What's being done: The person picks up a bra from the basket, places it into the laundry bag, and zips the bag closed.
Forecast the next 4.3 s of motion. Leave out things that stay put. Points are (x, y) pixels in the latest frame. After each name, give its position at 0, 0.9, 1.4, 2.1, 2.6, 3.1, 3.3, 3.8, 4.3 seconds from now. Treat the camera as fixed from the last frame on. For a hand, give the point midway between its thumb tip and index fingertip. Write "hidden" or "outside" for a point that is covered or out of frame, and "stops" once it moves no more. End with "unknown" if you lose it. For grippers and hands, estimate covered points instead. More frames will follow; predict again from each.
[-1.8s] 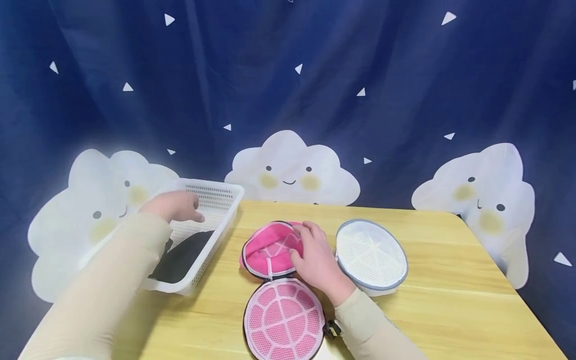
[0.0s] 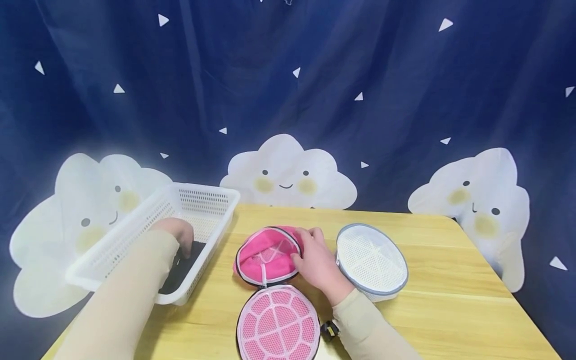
black bra: (183, 266) (183, 261) (183, 259) (182, 255) (185, 242) (187, 236) (191, 228) (203, 212) (227, 205)

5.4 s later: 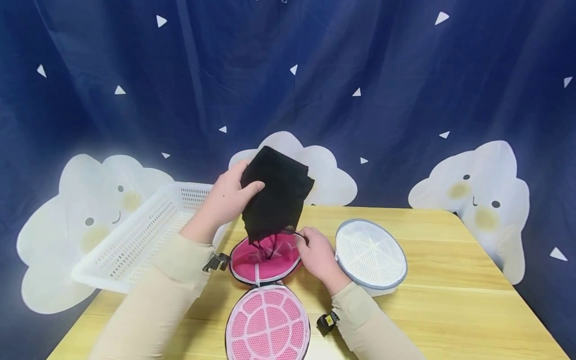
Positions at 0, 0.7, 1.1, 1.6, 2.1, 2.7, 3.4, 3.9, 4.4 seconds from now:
black bra: (275, 193) (275, 223) (278, 234) (283, 244) (287, 250) (287, 249) stops
left hand: (258, 174) (262, 207) (266, 220) (279, 234) (285, 241) (282, 241) (283, 233) stops
right hand: (295, 240) (297, 240) (298, 238) (298, 234) (298, 231) stops

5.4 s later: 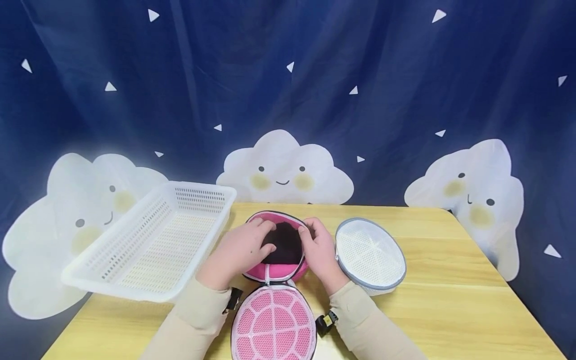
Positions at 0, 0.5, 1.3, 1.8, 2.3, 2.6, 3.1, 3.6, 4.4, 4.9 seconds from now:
black bra: (284, 244) (268, 242) stops
pink mesh laundry bag: (274, 272) (273, 272) (273, 269) (274, 267) (273, 265) (273, 265) (273, 265) (272, 265) (276, 252) (275, 244)
left hand: (272, 239) (254, 234) (240, 260) (240, 247) (247, 233) (246, 240) (246, 241) (245, 242) (245, 242) (250, 241)
right hand: (298, 228) (299, 228) (300, 223) (305, 221) (305, 221) (290, 256) (288, 300) (291, 308) (300, 276) (308, 252)

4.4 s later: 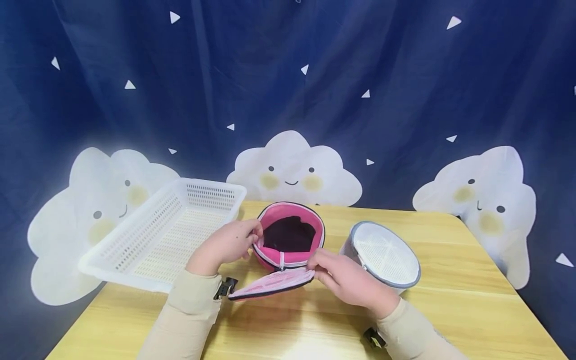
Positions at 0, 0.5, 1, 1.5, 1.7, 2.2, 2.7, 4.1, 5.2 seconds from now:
pink mesh laundry bag: (287, 250) (286, 242) (294, 226) (296, 231) (295, 229) (295, 234) stops
left hand: (256, 239) (261, 238) (258, 236) (261, 236) (263, 236) (264, 236) (264, 229) (266, 231) (288, 250)
right hand: (310, 274) (318, 250) (327, 235) (326, 230) (326, 230) (322, 228) (319, 226) (297, 243) (297, 242)

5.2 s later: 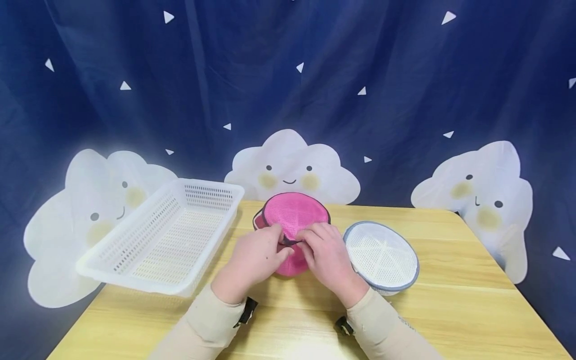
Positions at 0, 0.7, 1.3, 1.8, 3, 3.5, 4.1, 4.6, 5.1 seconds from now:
left hand: (286, 249) (281, 243) (289, 251) (288, 245) (285, 247) (275, 244) (278, 247) (286, 252) (287, 254)

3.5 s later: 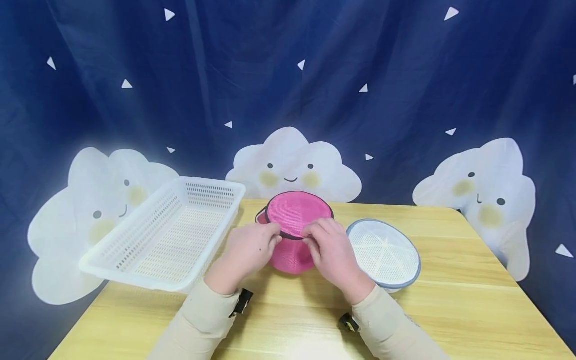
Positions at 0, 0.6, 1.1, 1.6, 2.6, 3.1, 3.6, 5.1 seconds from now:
left hand: (276, 242) (279, 245) (288, 250) (288, 252) (276, 243) (277, 244) (287, 251) (291, 253)
right hand: (302, 237) (301, 240) (296, 246) (295, 248) (299, 244) (302, 243) (299, 245) (296, 248)

